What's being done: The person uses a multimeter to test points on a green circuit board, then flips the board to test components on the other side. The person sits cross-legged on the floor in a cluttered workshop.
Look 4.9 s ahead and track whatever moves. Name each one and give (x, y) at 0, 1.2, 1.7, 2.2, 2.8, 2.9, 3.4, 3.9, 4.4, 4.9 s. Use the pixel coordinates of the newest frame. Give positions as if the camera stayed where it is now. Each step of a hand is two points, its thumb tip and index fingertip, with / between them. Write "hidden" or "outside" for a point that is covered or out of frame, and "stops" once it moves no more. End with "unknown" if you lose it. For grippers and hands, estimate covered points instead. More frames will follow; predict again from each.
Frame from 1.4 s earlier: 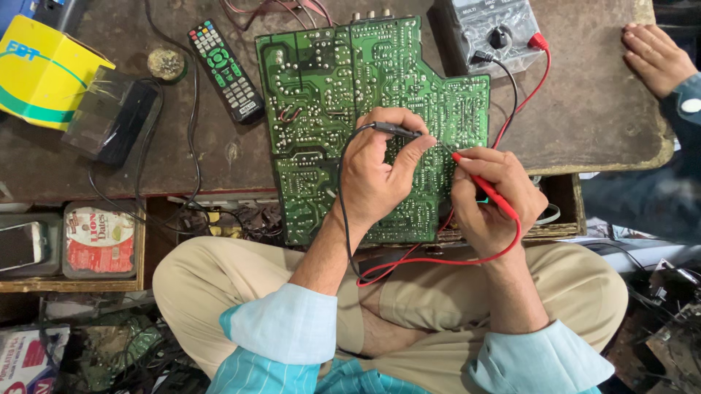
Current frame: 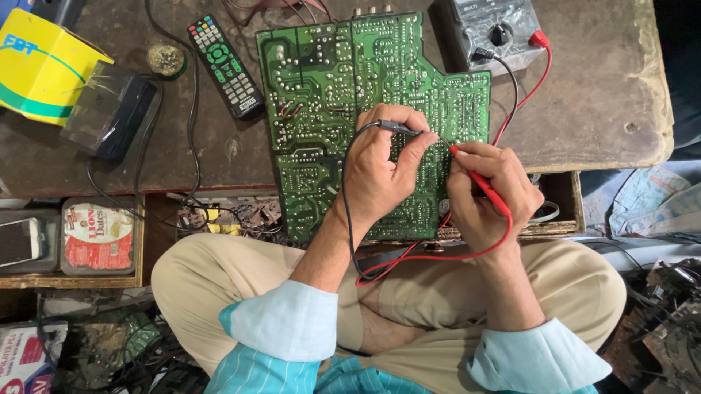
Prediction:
red multimeter probe: (481, 182) (484, 183) (497, 183) (492, 184) (492, 184) (490, 184) (488, 183) (486, 184) (489, 183) (491, 190)

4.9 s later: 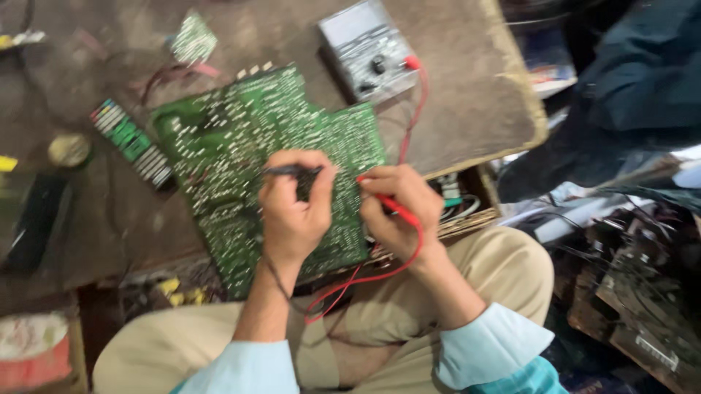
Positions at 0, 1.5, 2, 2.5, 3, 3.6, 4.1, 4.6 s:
black multimeter probe: (294, 171) (277, 170) (289, 180) stops
left hand: (331, 168)/(316, 162) (316, 162)/(308, 153) (321, 173)/(304, 160) (320, 174)/(305, 170) (320, 175)/(305, 175) stops

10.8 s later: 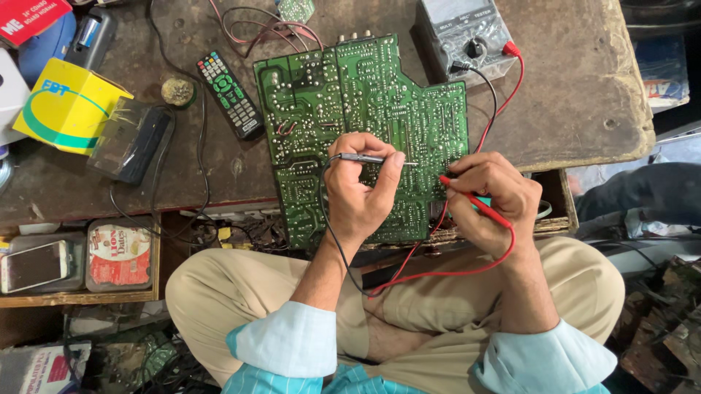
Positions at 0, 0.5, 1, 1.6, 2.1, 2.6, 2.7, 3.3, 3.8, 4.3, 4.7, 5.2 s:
red multimeter probe: (476, 201) (472, 203) (473, 208) (459, 201) (457, 198) (461, 203) (459, 202) (458, 202) (453, 202) (451, 205) (453, 203) (455, 200)
right hand: (452, 188)/(456, 184) (447, 189)/(452, 183) (450, 200)/(453, 193) (437, 190)/(442, 180) (438, 189)/(441, 180) (442, 190)/(447, 184) (441, 189)/(445, 183) (439, 188)/(443, 182) (434, 191)/(438, 182) (434, 194)/(437, 187) (437, 194)/(440, 186) (440, 190)/(441, 183)

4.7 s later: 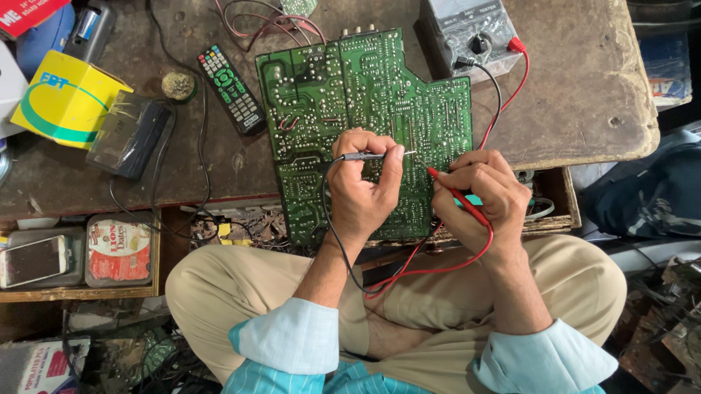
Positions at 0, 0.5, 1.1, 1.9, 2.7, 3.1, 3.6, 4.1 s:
black multimeter probe: (366, 156) (366, 155) (370, 155) (372, 155) (382, 166) (391, 162) stops
red multimeter probe: (459, 197) (460, 194) (468, 199) (468, 199) (479, 199) (479, 214) (473, 213) (472, 211)
left hand: (398, 146)/(383, 150) (399, 148)/(383, 152) (404, 149)/(385, 149) (404, 147)/(387, 151) (423, 157)/(411, 156) (430, 159)/(415, 156) stops
right hand: (442, 188)/(446, 180) (445, 184)/(446, 177) (448, 187)/(453, 182) (446, 183)/(454, 181) (457, 190)/(461, 193) (458, 200)/(467, 194) stops

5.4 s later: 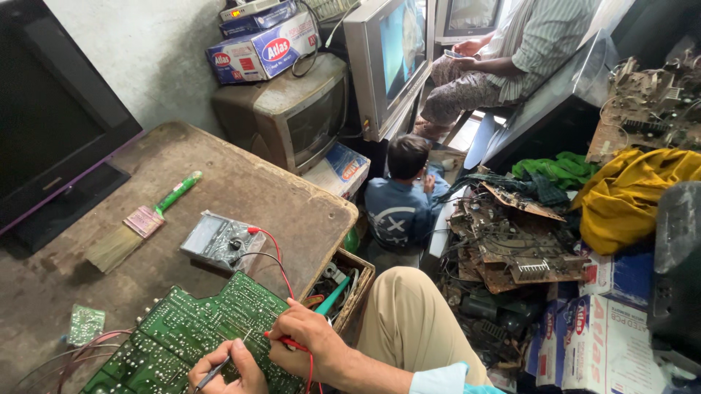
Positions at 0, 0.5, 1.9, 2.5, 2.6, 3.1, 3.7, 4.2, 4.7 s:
black multimeter probe: (212, 372) (213, 372) (208, 374) (199, 374) (196, 380) (190, 385) (189, 391) stops
red multimeter probe: (289, 343) (290, 343) (283, 347) (274, 352) (272, 360) (266, 362) stops
left hand: (238, 342)/(222, 354) (239, 341)/(225, 355) (232, 343)/(216, 357) (219, 345)/(209, 358) (214, 352)/(201, 366) (207, 356)/(195, 371) (207, 360)/(193, 376) (205, 362)/(191, 377) (205, 366)/(193, 382)
right hand: (273, 350)/(279, 342) (275, 350)/(278, 341) (268, 351)/(274, 345) (259, 349)/(258, 349) (255, 356)/(253, 355) (249, 360)/(247, 355) (249, 363)/(247, 359) stops

